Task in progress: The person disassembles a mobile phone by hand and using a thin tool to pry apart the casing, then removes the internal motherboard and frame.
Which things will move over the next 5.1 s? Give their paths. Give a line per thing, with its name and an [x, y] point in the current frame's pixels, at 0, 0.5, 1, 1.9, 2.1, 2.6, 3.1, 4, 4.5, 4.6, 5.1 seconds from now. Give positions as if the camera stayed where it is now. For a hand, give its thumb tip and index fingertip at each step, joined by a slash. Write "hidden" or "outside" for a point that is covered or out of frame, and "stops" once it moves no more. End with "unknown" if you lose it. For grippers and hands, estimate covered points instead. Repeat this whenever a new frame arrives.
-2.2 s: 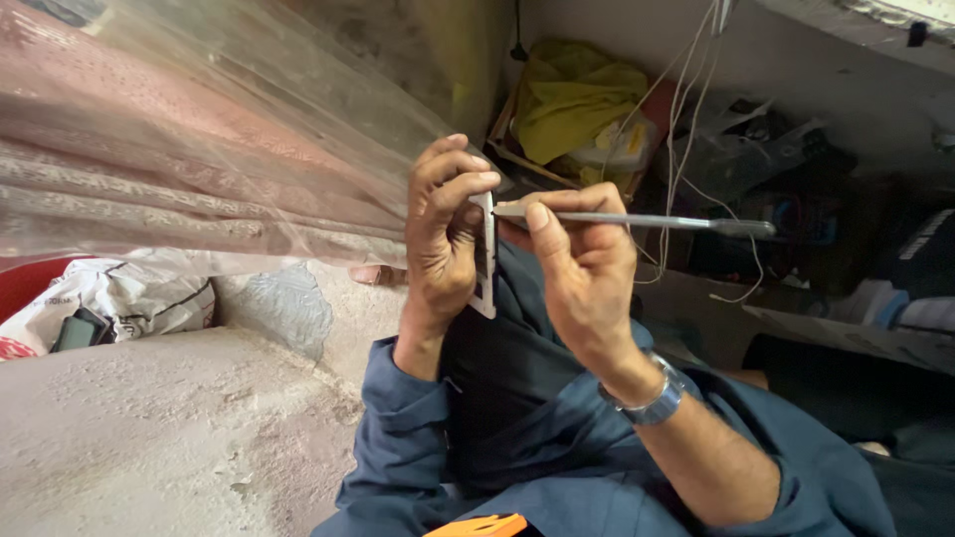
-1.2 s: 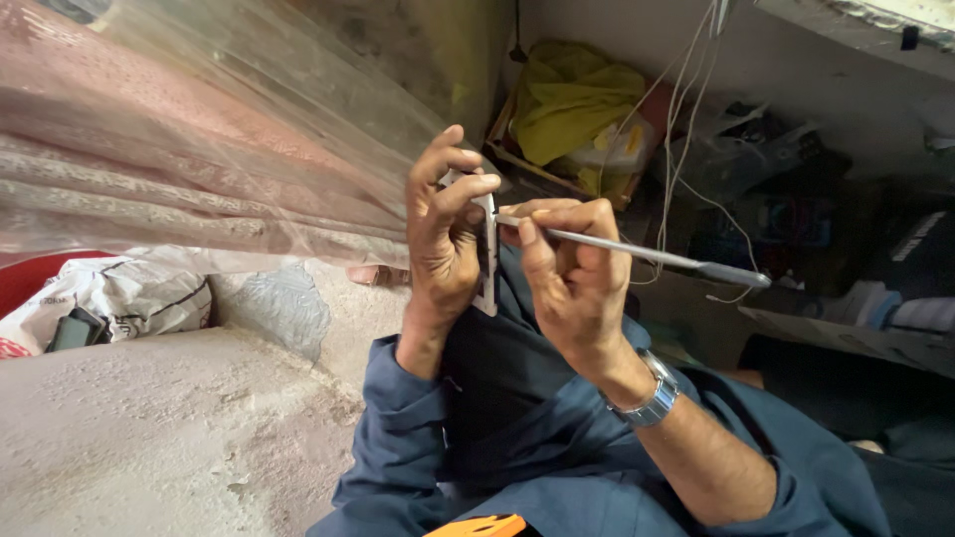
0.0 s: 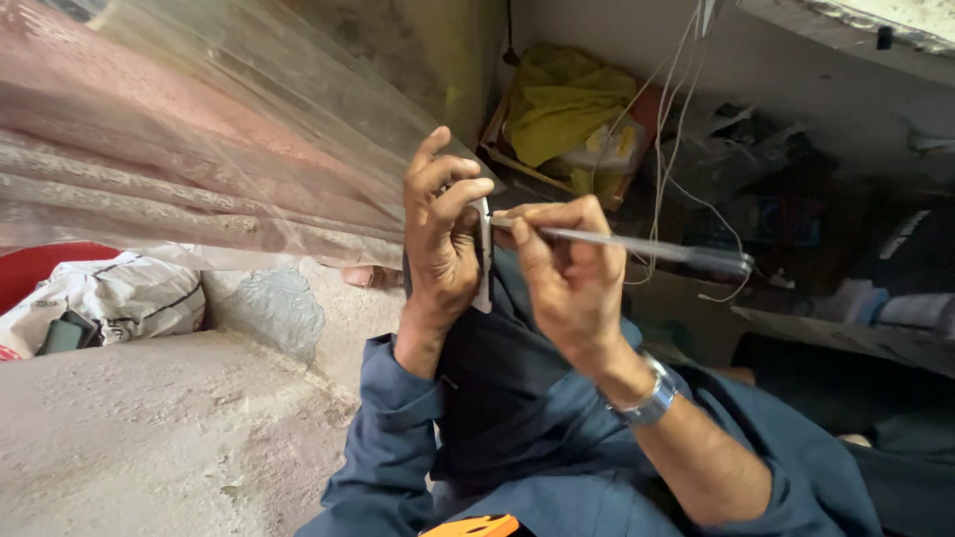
white mobile phone: [480, 239] [480, 238] [478, 234] [462, 225] [466, 225] [465, 225] [453, 226] [451, 226] [472, 240] [506, 249] [527, 277]
thin metal pry tool: [621, 243] [603, 205] [606, 230] [600, 253] [600, 277] [578, 309] [591, 253] [591, 242] [636, 226] [631, 246] [655, 282]
left hand: [477, 196]/[490, 185] [468, 205]/[484, 183] [463, 188]/[475, 165] [471, 191]/[456, 150] [471, 193]/[458, 153] [467, 193]/[453, 155] [455, 194]/[433, 154] [456, 195]/[434, 152] [500, 229]/[453, 156] [535, 262]/[499, 175] [562, 302]/[575, 230]
right hand: [519, 226]/[531, 218] [528, 212]/[531, 209] [533, 230]/[533, 225] [514, 245]/[522, 239] [504, 253]/[521, 248] [497, 257]/[518, 255] [510, 245]/[519, 240] [504, 245]/[510, 241] [577, 209]/[555, 194] [575, 216]/[542, 208] [581, 264]/[551, 242]

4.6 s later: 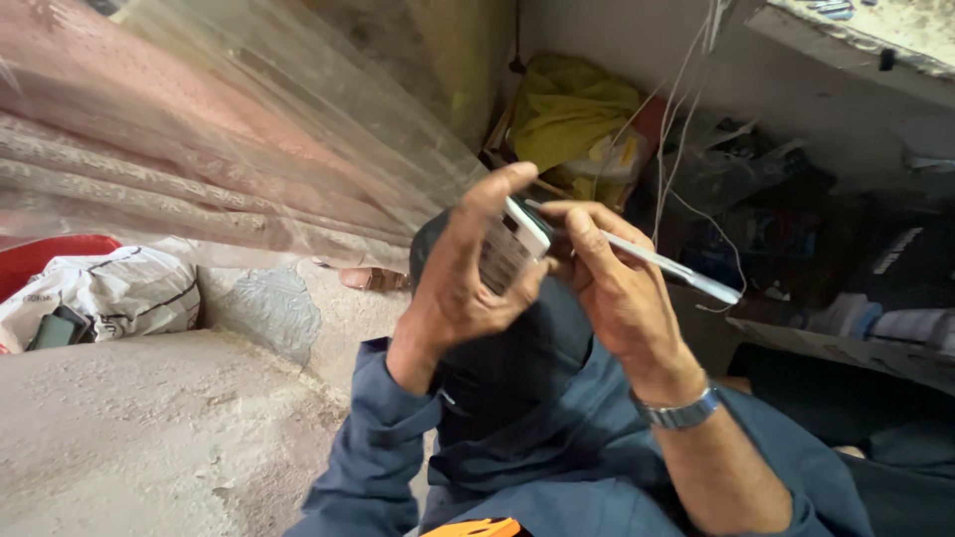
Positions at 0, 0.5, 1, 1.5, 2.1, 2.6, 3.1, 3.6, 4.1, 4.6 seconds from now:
white mobile phone: [510, 251] [531, 279] [467, 250] [473, 251] [460, 241] [460, 245] stops
thin metal pry tool: [634, 251] [657, 287] [553, 341] [632, 301] [629, 293] [623, 309] [622, 302] [627, 313] stops
left hand: [539, 265]/[508, 176] [565, 305]/[583, 233] [530, 308]/[499, 288] [516, 316]/[493, 298] [513, 305]/[492, 285] [510, 303]/[493, 288] [509, 305]/[493, 288] [510, 304]/[492, 291] [511, 309]/[490, 291] [510, 306]/[484, 289]
right hand: [580, 220]/[547, 210] [584, 267]/[554, 245] [519, 313]/[514, 286] [569, 299]/[543, 272] [537, 294]/[538, 280] [528, 298]/[530, 287] [526, 299]/[527, 285] [529, 301]/[531, 290] [528, 305]/[531, 293] [525, 308]/[525, 296]

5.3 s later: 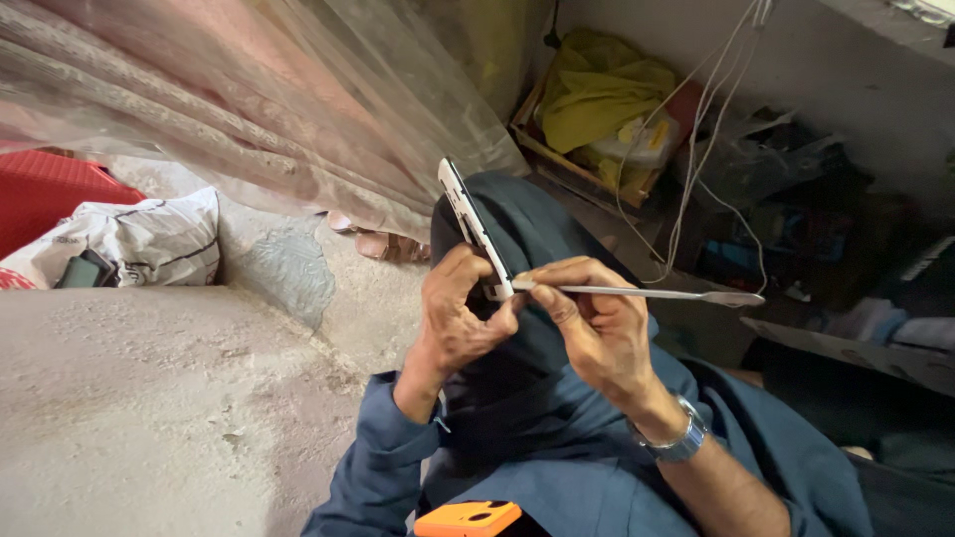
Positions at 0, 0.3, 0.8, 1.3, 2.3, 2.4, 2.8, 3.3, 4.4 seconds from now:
thin metal pry tool: [637, 292] [632, 290] [633, 274] [619, 262] [614, 241] [622, 244] [629, 252] [621, 223] [613, 255]
left hand: [521, 296]/[496, 280] [522, 297]/[503, 277] [526, 294]/[506, 278] [522, 299]/[506, 279] [524, 283]/[505, 282] [525, 283]/[507, 282] [528, 280]/[508, 277] [528, 282]/[509, 271] [529, 282]/[497, 241]
right hand: [541, 292]/[533, 282] [533, 281]/[531, 270] [531, 274]/[531, 264] [536, 272]/[532, 262] [537, 251]/[531, 242] [544, 253]/[539, 244] [539, 245]/[534, 235] [540, 231]/[534, 225] [529, 230]/[520, 212]

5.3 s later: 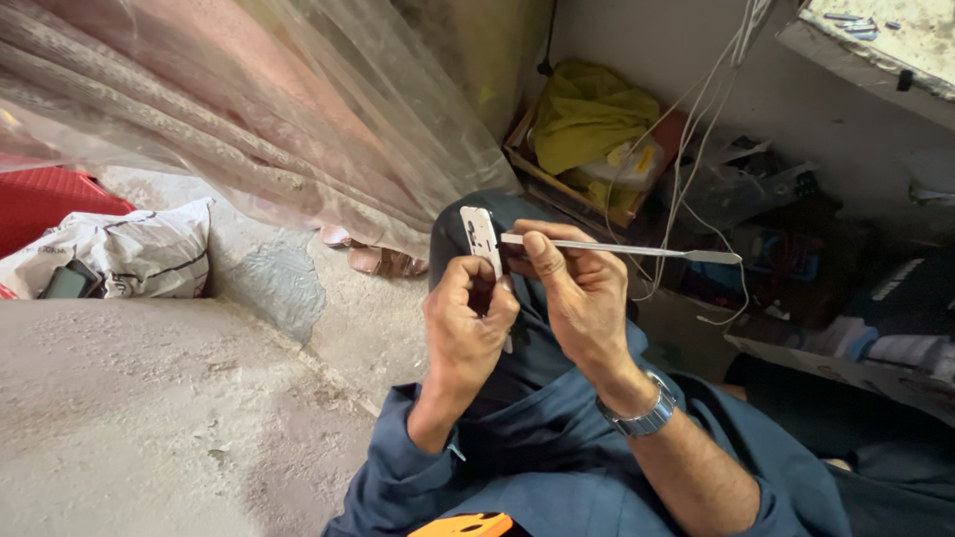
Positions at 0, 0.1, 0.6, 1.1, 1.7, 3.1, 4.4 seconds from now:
white mobile phone: [486, 272] [486, 270] [491, 268] [491, 264] [491, 266] [499, 269] [596, 272]
thin metal pry tool: [621, 248] [622, 248] [618, 244] [602, 270] [617, 222] [595, 310] [670, 326]
left hand: [506, 279]/[496, 278] [507, 273]/[494, 276] [514, 271]/[500, 269] [518, 268]/[500, 269] [523, 272]/[504, 269] [517, 276]/[501, 263] [544, 223]/[626, 214]
right hand: [534, 240]/[518, 225] [535, 241]/[519, 226] [527, 236]/[516, 225] [516, 240]/[520, 227] [532, 225]/[521, 218] [523, 276]/[514, 253] [618, 260]/[640, 229]

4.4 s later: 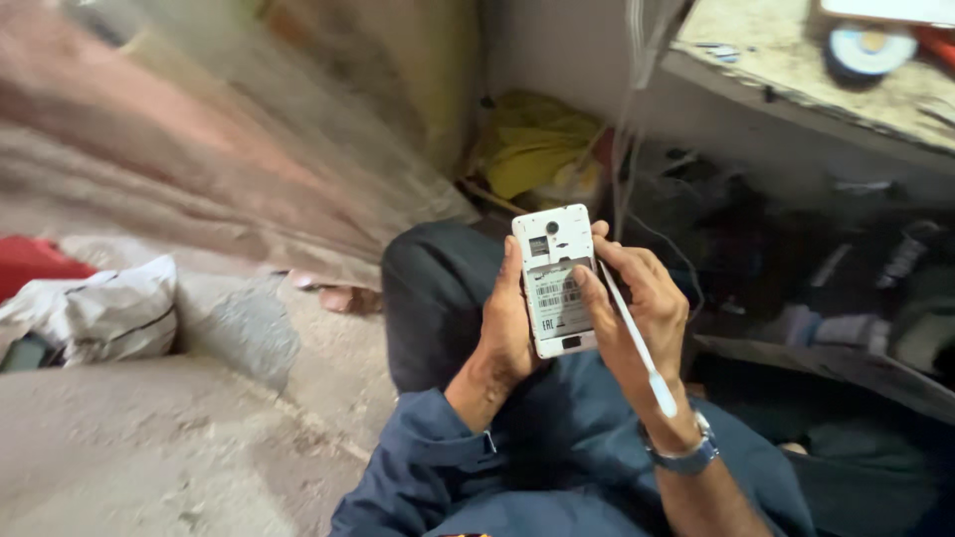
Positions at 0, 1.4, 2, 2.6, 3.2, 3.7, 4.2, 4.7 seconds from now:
white mobile phone: [558, 280] [601, 288] [608, 293] [604, 298] [606, 303] [597, 305] [576, 357] [546, 354]
thin metal pry tool: [630, 328] [652, 338] [669, 327] [663, 332] [661, 339] [675, 337] [772, 286] [738, 299]
left hand: [505, 237]/[583, 223] [552, 238]/[607, 205] [614, 284]/[593, 210] [612, 287]/[602, 218] [605, 287]/[601, 225] [603, 293]/[598, 227] [599, 334]/[609, 286] [581, 336]/[587, 314]
right hand: [577, 268]/[595, 237] [634, 269]/[645, 249] [606, 307]/[607, 265] [607, 311]/[599, 270] [608, 313]/[604, 268] [619, 313]/[625, 263] [668, 303]/[660, 287] [636, 315]/[645, 305]

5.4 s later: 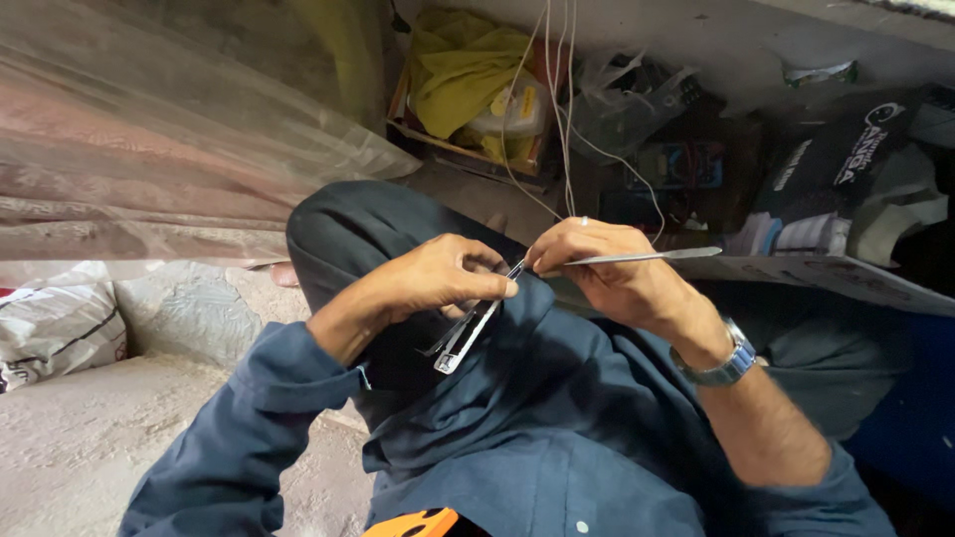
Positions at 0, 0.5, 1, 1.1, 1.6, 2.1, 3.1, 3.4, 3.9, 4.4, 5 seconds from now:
white mobile phone: [477, 318] [501, 297] [504, 295] [506, 296] [511, 286] [498, 279] [491, 278] [484, 315] [413, 326] [429, 331] [458, 329]
thin metal pry tool: [624, 258] [644, 249] [630, 284] [631, 289] [612, 324] [575, 360] [572, 355] [652, 273] hidden hidden [585, 205]
left hand: [509, 289]/[509, 285] [514, 272]/[500, 211] [517, 274]/[505, 213] [518, 276]/[506, 215] [526, 278]/[497, 209] [528, 281]/[485, 218] [520, 282]/[488, 222] [440, 294]/[471, 218] [353, 324]/[401, 239] [379, 325]/[415, 233] [421, 309]/[445, 233]
right hand: [552, 273]/[543, 269] [565, 247]/[561, 236] [548, 262]/[548, 250] [546, 263]/[548, 254] [535, 272]/[551, 262] [522, 276]/[532, 269] [510, 279]/[528, 274] [588, 252]/[579, 249] [576, 198]/[565, 206] [539, 234]/[522, 249] [593, 241]/[588, 279]

